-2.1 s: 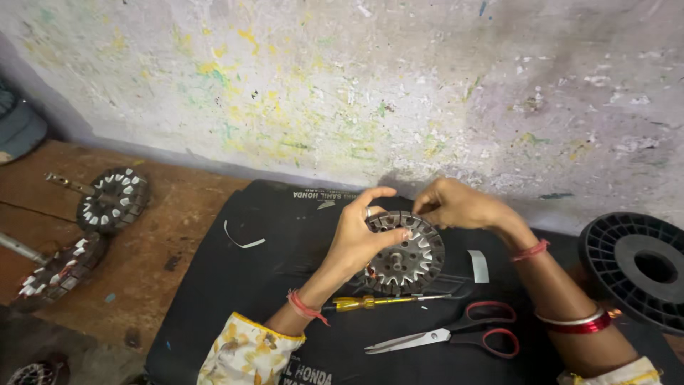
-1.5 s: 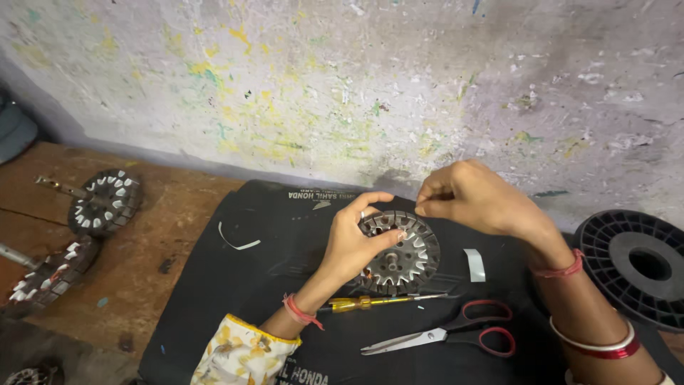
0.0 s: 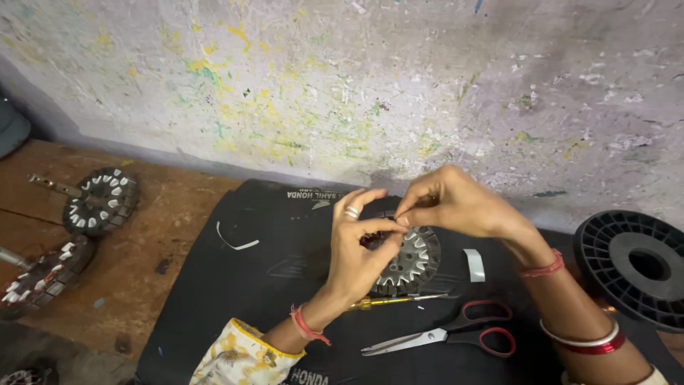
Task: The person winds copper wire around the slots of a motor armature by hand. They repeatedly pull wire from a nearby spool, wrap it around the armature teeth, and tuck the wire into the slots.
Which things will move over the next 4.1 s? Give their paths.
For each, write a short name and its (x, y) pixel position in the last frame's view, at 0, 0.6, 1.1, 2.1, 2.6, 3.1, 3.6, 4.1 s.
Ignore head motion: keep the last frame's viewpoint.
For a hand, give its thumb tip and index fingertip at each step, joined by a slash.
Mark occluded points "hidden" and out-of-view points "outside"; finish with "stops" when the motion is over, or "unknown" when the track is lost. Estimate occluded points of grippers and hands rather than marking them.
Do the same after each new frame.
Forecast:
black spool of copper wire: (631, 278) (631, 278) (631, 278) (631, 278) (631, 278) (631, 278) (607, 285) (612, 281)
left hand: (399, 240)/(402, 228) (401, 235)/(386, 240) (394, 232)/(378, 188) (400, 234)/(397, 203) (400, 236)/(392, 203) (394, 244)/(410, 238) (392, 254)/(392, 252) (389, 255)/(391, 252)
right hand: (407, 222)/(400, 219) (403, 205)/(399, 202) (408, 217)/(399, 214) (429, 215)/(424, 207) (432, 265)/(414, 259) (430, 265)/(416, 256) (531, 213)/(549, 193) (570, 233)/(623, 217)

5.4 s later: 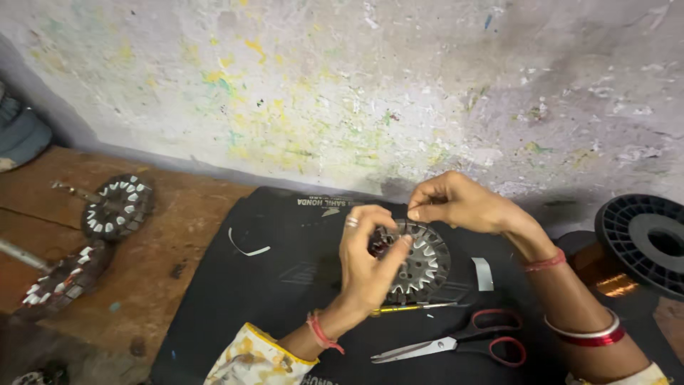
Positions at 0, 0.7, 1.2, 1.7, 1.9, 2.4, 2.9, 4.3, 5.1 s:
left hand: (405, 238)/(392, 228) (395, 218)/(402, 215) (411, 238)/(410, 218) (412, 250)/(407, 225) (414, 252)/(408, 226) (412, 244)/(408, 211) (411, 245)/(409, 224) (408, 248)/(407, 222) (411, 263)/(415, 253)
right hand: (414, 218)/(412, 218) (410, 220)/(405, 217) (411, 221)/(407, 220) (420, 224)/(415, 221) (422, 226)/(415, 223) (425, 227)/(414, 224) (432, 222)/(430, 214) (454, 272)/(418, 264) (442, 276)/(414, 265)

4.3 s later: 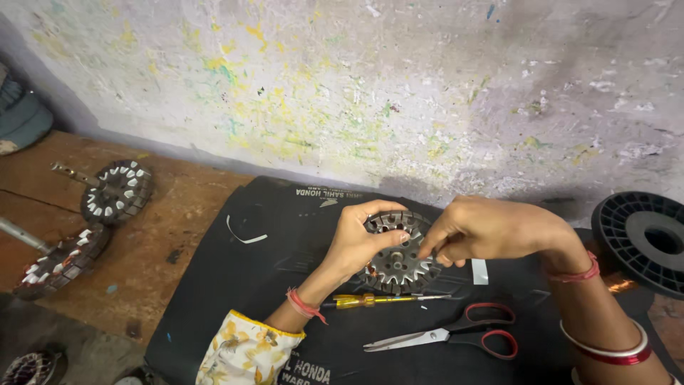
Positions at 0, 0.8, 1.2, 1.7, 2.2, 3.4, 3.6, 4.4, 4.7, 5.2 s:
black spool of copper wire: (635, 253) (635, 253) (635, 253) (612, 258) (636, 263) (638, 255) stops
left hand: (406, 238)/(405, 213) (408, 253)/(411, 243) (418, 255)/(413, 248) (414, 255)/(409, 249) (397, 269)/(393, 261) (393, 229)/(390, 232) (392, 226)/(391, 214) (401, 232)/(397, 230) (401, 226)/(387, 211) (409, 229)/(402, 191)
right hand: (450, 263)/(414, 254) (437, 266)/(411, 255) (477, 260)/(450, 238) (580, 204)/(642, 211) (606, 230)/(659, 191) (423, 230)/(416, 212) (423, 191)/(418, 186) (406, 191)/(406, 193) (412, 196)/(414, 199) (426, 206)/(427, 208)

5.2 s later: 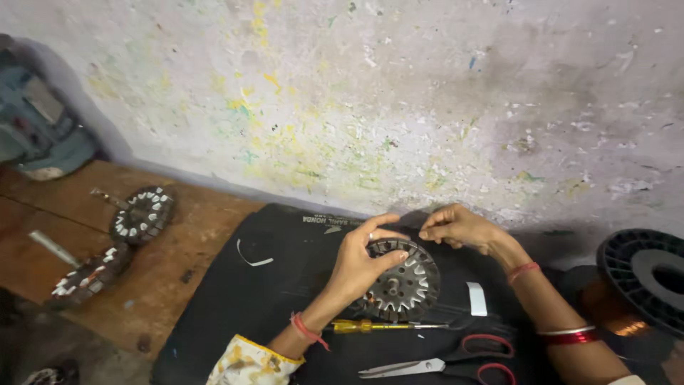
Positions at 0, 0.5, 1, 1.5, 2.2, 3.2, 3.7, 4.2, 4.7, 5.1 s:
left hand: (403, 257)/(397, 220) (401, 258)/(397, 227) (403, 257)/(399, 228) (397, 261)/(397, 234) (398, 264)/(400, 240) (395, 281)/(398, 273) (392, 262)/(384, 262) (389, 258)/(372, 225) (396, 262)/(395, 226) (397, 261)/(396, 235)
right hand: (425, 235)/(426, 238) (445, 248)/(449, 247) (417, 234)/(403, 231) (424, 246)/(422, 241) (422, 284)/(408, 275) (407, 247)/(402, 243) (401, 230)/(401, 231) (405, 243)/(402, 242) (413, 249)/(407, 245) (425, 239)/(424, 231)

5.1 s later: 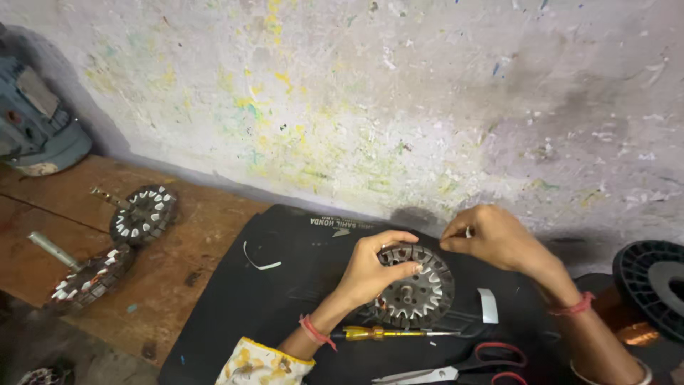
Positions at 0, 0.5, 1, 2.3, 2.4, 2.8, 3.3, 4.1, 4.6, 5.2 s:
black spool of copper wire: (644, 302) (644, 302) (644, 302) (644, 295) (633, 282) (650, 293) stops
left hand: (417, 268)/(416, 241) (416, 270)/(416, 245) (417, 271)/(419, 245) (415, 298)/(414, 296) (407, 299)/(404, 297) (417, 276)/(409, 277) (417, 265)/(414, 258) (410, 265)/(412, 247) (422, 264)/(418, 221) (425, 269)/(438, 244)
right hand: (444, 246)/(443, 237) (445, 268)/(438, 256) (439, 301)/(432, 290) (617, 270)/(659, 250) (626, 283)/(657, 256) (445, 306)/(425, 257) (427, 231)/(425, 228) (415, 236)/(417, 235) (424, 244)/(420, 243) (453, 241)/(455, 235)

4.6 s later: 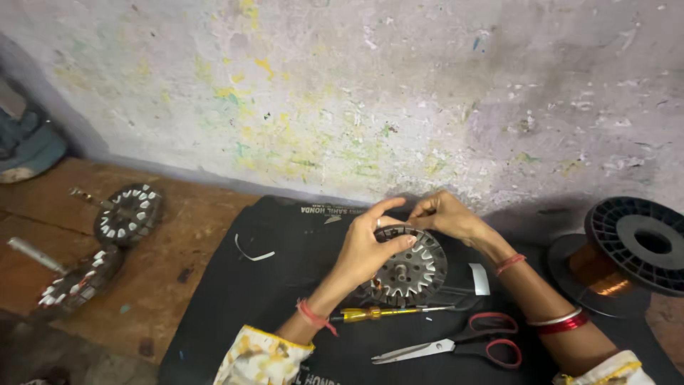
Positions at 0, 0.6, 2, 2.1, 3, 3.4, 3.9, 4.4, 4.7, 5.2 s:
black spool of copper wire: (619, 259) (619, 259) (619, 259) (619, 259) (625, 255) (641, 266) (636, 259) stops
left hand: (413, 241)/(407, 201) (416, 246)/(427, 222) (413, 251)/(413, 213) (414, 250)/(414, 215) (452, 280)/(444, 277) (421, 279)/(409, 284) (416, 244)/(413, 229) (374, 212)/(370, 192) (392, 216)/(394, 208) (409, 228)/(404, 218)
right hand: (414, 224)/(410, 223) (442, 219)/(443, 212) (453, 285)/(437, 282) (455, 287)/(439, 284) (567, 202)/(626, 206) (591, 253)/(625, 213) (454, 225)/(446, 225) (414, 211)/(413, 209) (418, 208)/(419, 208) (417, 213)/(415, 212)

